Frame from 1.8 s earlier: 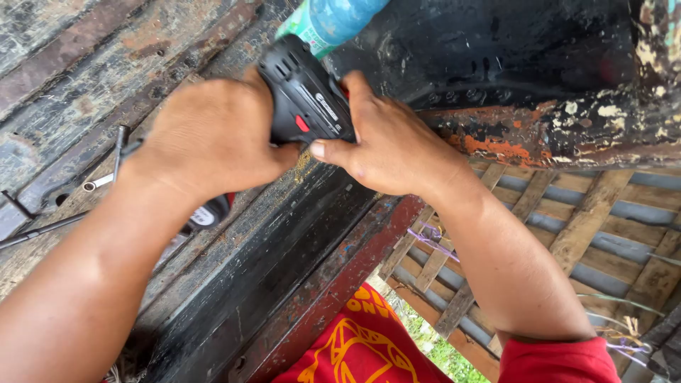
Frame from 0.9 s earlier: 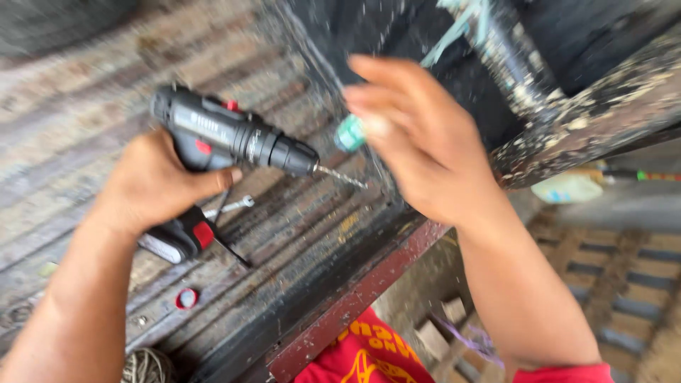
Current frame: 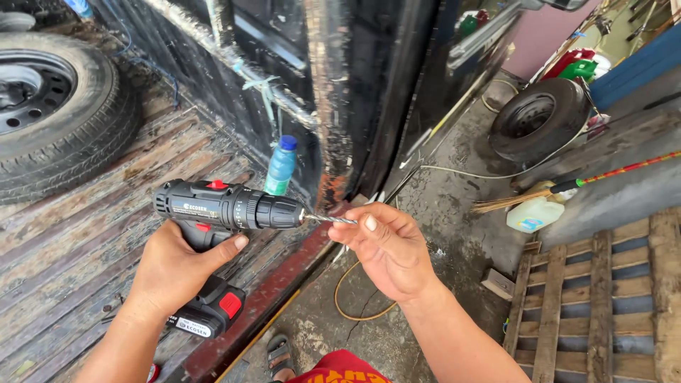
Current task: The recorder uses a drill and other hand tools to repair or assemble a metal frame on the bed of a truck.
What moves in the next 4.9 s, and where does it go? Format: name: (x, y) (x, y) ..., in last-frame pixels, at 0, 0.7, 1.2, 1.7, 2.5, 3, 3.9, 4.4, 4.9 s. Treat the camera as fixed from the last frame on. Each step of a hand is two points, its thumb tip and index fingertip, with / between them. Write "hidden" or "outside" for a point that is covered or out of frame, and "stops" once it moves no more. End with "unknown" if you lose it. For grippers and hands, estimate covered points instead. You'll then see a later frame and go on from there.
black cordless drill: (210, 223) (352, 292) outside outside (98, 272) (117, 274) (77, 280) stops
long dark metal bolt: hidden hidden hidden hidden (111, 314) (111, 314) (111, 314) (92, 327) (57, 351)
left hand: (239, 244)/(217, 240) (333, 291)/(327, 289) (289, 368)/(279, 338) outside (123, 253)/(111, 257) (129, 252)/(122, 260) (115, 289)/(104, 301) (105, 308)/(93, 312) (26, 364)/(55, 355)
right hand: (373, 221)/(356, 215) (414, 295)/(391, 265) (402, 346)/(394, 308) (314, 380)/(296, 343) (182, 270)/(178, 238) (189, 272)/(186, 241) (183, 281)/(177, 251) (168, 286)/(157, 257) (54, 332)/(31, 318)

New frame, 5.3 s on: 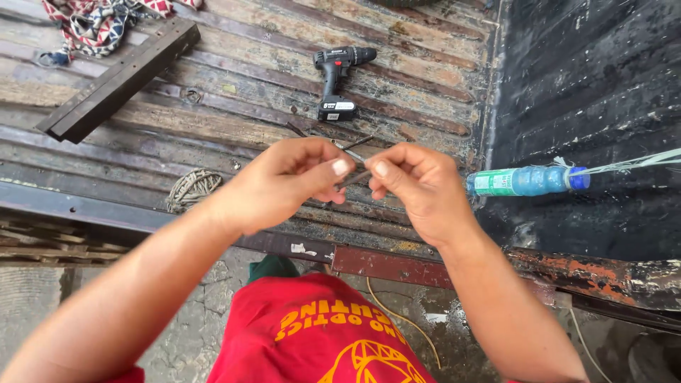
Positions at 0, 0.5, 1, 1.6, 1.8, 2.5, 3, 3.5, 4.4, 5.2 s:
long dark metal bolt: (355, 170) (325, 166) (276, 80) (309, 73) (298, 76) (262, 85) (259, 85) (241, 71) (263, 77) (262, 77)
left hand: (345, 173)/(352, 175) (299, 164)/(301, 142) (236, 61)/(234, 55) (287, 67)/(292, 69) (267, 53)/(273, 62) (233, 80)/(245, 80) (234, 81)/(243, 78) (219, 74)/(227, 70) (236, 78)/(245, 75) (232, 74)/(242, 73)
right hand: (377, 166)/(370, 167) (350, 158)/(337, 169) (291, 86)/(298, 75) (331, 101)/(334, 95) (337, 100)/(337, 108) (308, 103)/(317, 104) (295, 80)/(293, 70) (268, 79)/(267, 53) (273, 75)/(271, 58) (254, 80)/(252, 49)

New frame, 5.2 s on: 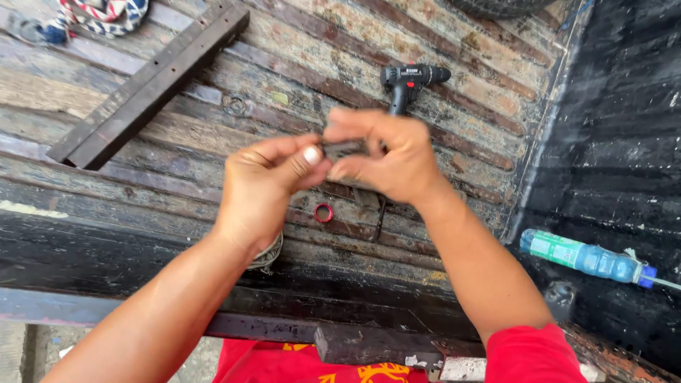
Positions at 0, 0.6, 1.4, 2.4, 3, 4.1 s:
long dark metal bolt: (340, 145) (356, 167) (354, 170) (342, 158) (332, 188) hidden
left hand: (312, 151)/(317, 139) (329, 163)/(336, 154) (333, 167)/(336, 161) (321, 156)/(321, 153) (326, 200)/(326, 180) (322, 229)/(317, 199)
right hand: (339, 159)/(340, 116) (330, 226)/(338, 197) (330, 226)/(325, 210) (342, 204)/(343, 194) (340, 202)/(339, 187) (344, 213)/(346, 207)

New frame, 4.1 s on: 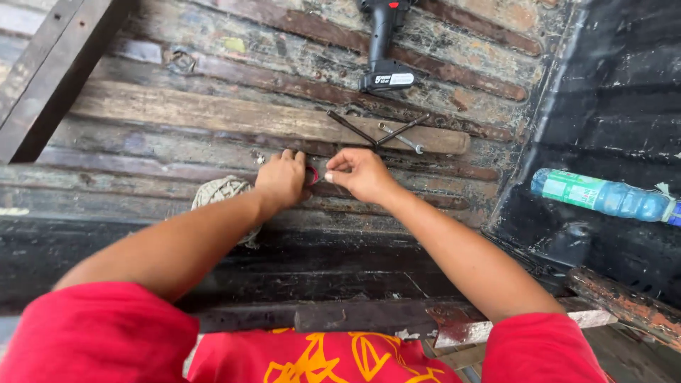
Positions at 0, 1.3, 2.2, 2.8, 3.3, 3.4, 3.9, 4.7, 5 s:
long dark metal bolt: hidden hidden (393, 222) (499, 255) (610, 353) (599, 351) outside (597, 374) (625, 380)
small red tape ring: (312, 176) (331, 221) (354, 200) (313, 156) (299, 133) (296, 134) (295, 152) (286, 128) (286, 128)
left hand: (306, 195)/(297, 162) (322, 279)/(341, 242) (350, 256)/(375, 210) (312, 179)/(324, 154) (304, 153)/(311, 131) (304, 154)/(308, 133) (307, 186)/(305, 143) outside/(614, 373) outside/(650, 382)
right hand: (326, 176)/(329, 168) (389, 270)/(387, 263) (410, 236)/(398, 220) (497, 266)/(493, 249) (584, 353)/(600, 335) (578, 351)/(593, 333) outside (575, 367)/(580, 354) (609, 373)/(612, 349)

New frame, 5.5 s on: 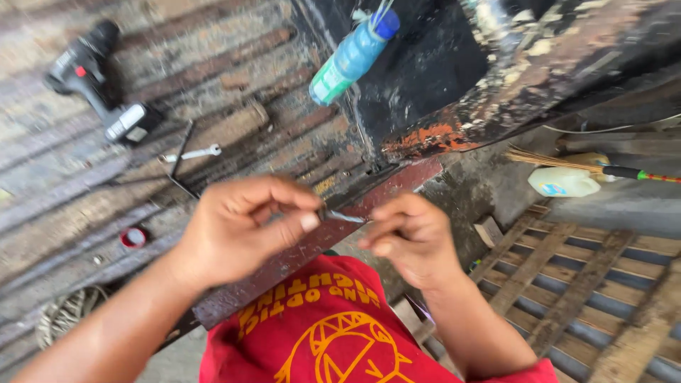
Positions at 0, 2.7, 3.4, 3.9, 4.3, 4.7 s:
long dark metal bolt: (343, 216) (333, 134) (350, 130) (370, 178) (324, 195) (334, 197)
left hand: (308, 224)/(314, 207) (319, 137)/(326, 127) (323, 121)/(331, 115) (353, 164)/(358, 155) (302, 179)/(309, 169) outside
right hand: (381, 248)/(385, 218) (455, 229)/(473, 236) (403, 242)/(389, 246) (403, 253)/(396, 239) (424, 259)/(424, 240) unknown

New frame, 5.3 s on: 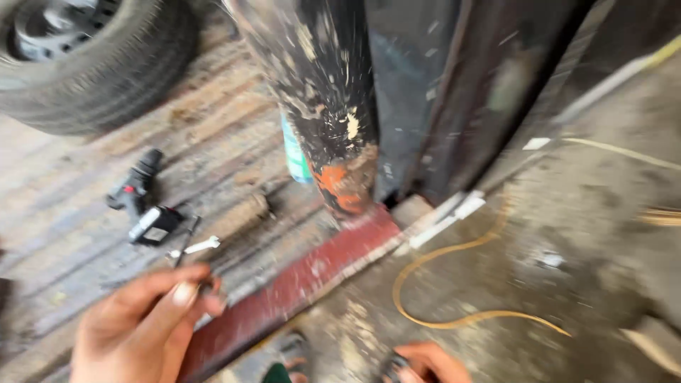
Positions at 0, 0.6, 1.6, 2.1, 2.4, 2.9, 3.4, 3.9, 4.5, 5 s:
long dark metal bolt: (206, 287) (257, 263) (257, 242) (256, 243) (260, 244) (269, 241) (274, 243) (276, 245) (229, 237) (258, 249)
left hand: (185, 295)/(199, 279) (230, 251)/(244, 242) (251, 242)/(261, 228) (249, 245)/(260, 232) (254, 245)/(265, 234) (263, 238)/(274, 230) (268, 236)/(279, 227) (270, 235)/(281, 229) (273, 235)/(275, 237) (266, 236)/(269, 247)

